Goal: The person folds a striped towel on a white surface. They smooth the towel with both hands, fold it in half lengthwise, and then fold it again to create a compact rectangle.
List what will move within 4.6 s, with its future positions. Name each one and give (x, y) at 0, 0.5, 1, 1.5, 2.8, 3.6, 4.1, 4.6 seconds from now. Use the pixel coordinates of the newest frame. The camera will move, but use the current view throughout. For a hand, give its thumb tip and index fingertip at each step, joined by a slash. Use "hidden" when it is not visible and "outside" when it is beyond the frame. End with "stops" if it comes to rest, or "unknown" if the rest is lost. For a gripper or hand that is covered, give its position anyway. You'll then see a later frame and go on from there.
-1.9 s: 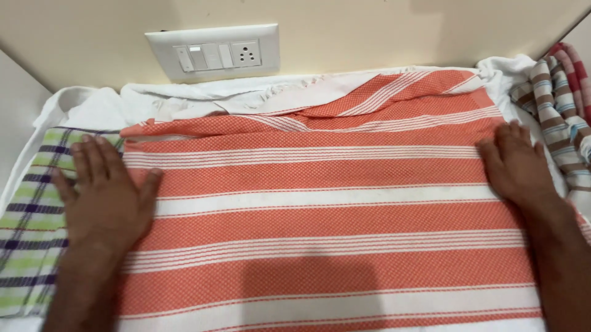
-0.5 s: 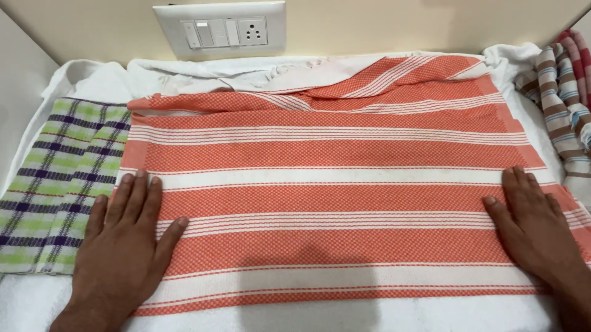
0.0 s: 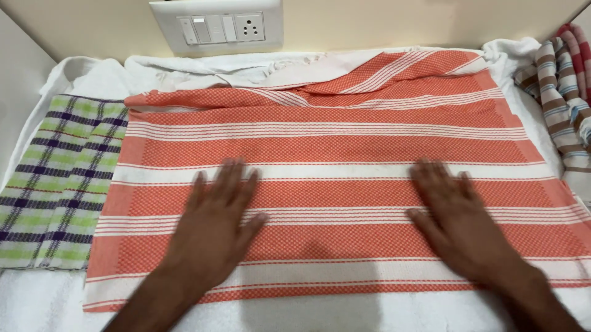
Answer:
left hand: (262, 215)/(250, 171) (240, 182)/(212, 147) (301, 160)/(293, 122) (251, 136)/(233, 99) (183, 121)/(140, 91) (181, 117)/(132, 90) (291, 156)/(285, 118) (260, 140)/(246, 104)
right hand: (417, 206)/(426, 165) (426, 192)/(438, 154) (352, 157)/(359, 118) (386, 131)/(395, 106) (446, 117)/(466, 98) (467, 111)/(489, 95) (370, 149)/(365, 115) (390, 134)/(396, 103)

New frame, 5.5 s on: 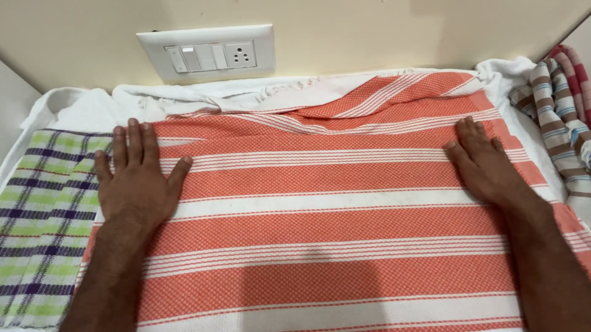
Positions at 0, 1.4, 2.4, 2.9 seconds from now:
left hand: (186, 159)/(145, 125) (120, 162)/(108, 161) (129, 167)/(113, 172) (126, 163)/(112, 167)
right hand: (449, 143)/(460, 121) (518, 148)/(543, 142) (557, 148)/(561, 145) (538, 143)/(548, 128)

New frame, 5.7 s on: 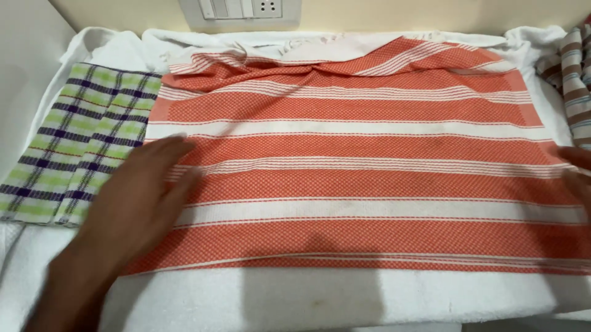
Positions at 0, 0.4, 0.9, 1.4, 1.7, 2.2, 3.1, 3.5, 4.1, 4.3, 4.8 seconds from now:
orange and white striped towel: (349, 155) (344, 155) (345, 154) (337, 152) stops
left hand: (191, 173)/(180, 146) (202, 135)/(185, 107) (161, 114)/(142, 101) (183, 123)/(166, 111) (259, 203)/(247, 157) (204, 215)/(175, 153) (210, 188)/(174, 144) (289, 215)/(272, 161) (220, 182)/(189, 148) (204, 176)/(170, 142) (290, 181)/(285, 146)
right hand: (533, 170)/(530, 149) (491, 158)/(498, 134) (521, 156)/(535, 148) (498, 166)/(504, 148) (423, 209)/(422, 166) (474, 208)/(512, 178) (485, 186)/(495, 176) (296, 203)/(304, 161) (326, 188)/(354, 151) (338, 182)/(367, 149) (307, 184)/(311, 147)

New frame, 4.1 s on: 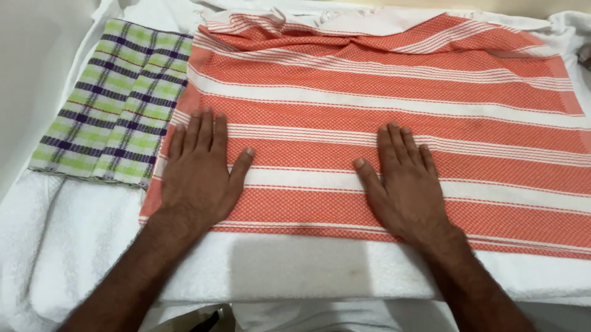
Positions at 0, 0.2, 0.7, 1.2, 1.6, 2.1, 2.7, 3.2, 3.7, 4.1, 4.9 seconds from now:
left hand: (248, 150)/(217, 114) (233, 143)/(198, 107) (320, 155)/(315, 119) (308, 127)/(290, 93) (311, 124)/(286, 87) (339, 153)/(328, 113) (306, 128)/(278, 93) (333, 152)/(316, 107) (326, 151)/(310, 108) (300, 132)/(270, 92) (280, 117)/(247, 81)
right hand: (358, 164)/(386, 129) (369, 159)/(399, 129) (338, 158)/(342, 122) (351, 141)/(363, 108) (370, 133)/(389, 106) (351, 152)/(363, 113) (369, 145)/(393, 111) (379, 152)/(402, 116) (406, 168)/(434, 130) (454, 163)/(479, 130) (523, 156)/(554, 139)

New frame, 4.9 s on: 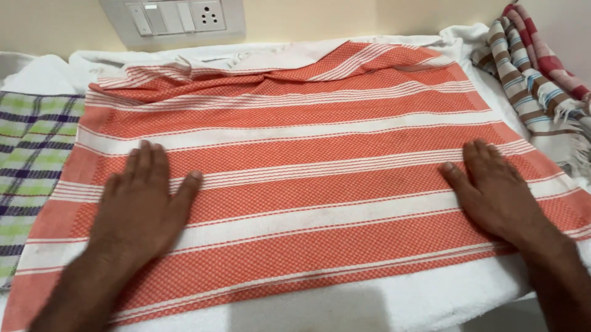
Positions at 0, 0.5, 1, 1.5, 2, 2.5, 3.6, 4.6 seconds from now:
left hand: (195, 174)/(156, 142) (198, 178)/(187, 138) (158, 151)/(122, 118) (162, 153)/(124, 113) (156, 172)/(124, 137) (170, 186)/(141, 143) (238, 135)/(228, 103) (282, 144)/(276, 109)
right hand: (445, 164)/(469, 141) (429, 145)/(426, 115) (473, 125)/(489, 110) (478, 128)/(477, 115) (493, 149)/(503, 128) (489, 171)/(491, 144) (346, 129)/(344, 100) (327, 139)/(321, 103)

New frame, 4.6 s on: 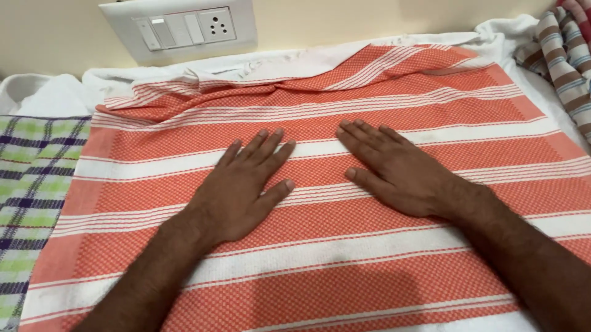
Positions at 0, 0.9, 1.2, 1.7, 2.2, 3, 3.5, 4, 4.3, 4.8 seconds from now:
left hand: (293, 183)/(287, 140) (285, 179)/(283, 138) (254, 164)/(244, 126) (261, 170)/(254, 131) (190, 151)/(173, 110) (178, 149)/(141, 118) (159, 144)/(116, 116) (207, 156)/(173, 120) (182, 149)/(140, 121) (182, 147)/(138, 121)
right hand: (345, 176)/(338, 132) (346, 175)/(333, 136) (343, 170)/(335, 128) (314, 160)/(303, 125) (318, 152)/(316, 115) (338, 142)/(339, 108) (368, 126)/(376, 94) (371, 130)/(377, 96) (385, 121)/(397, 89) (427, 126)/(421, 99)

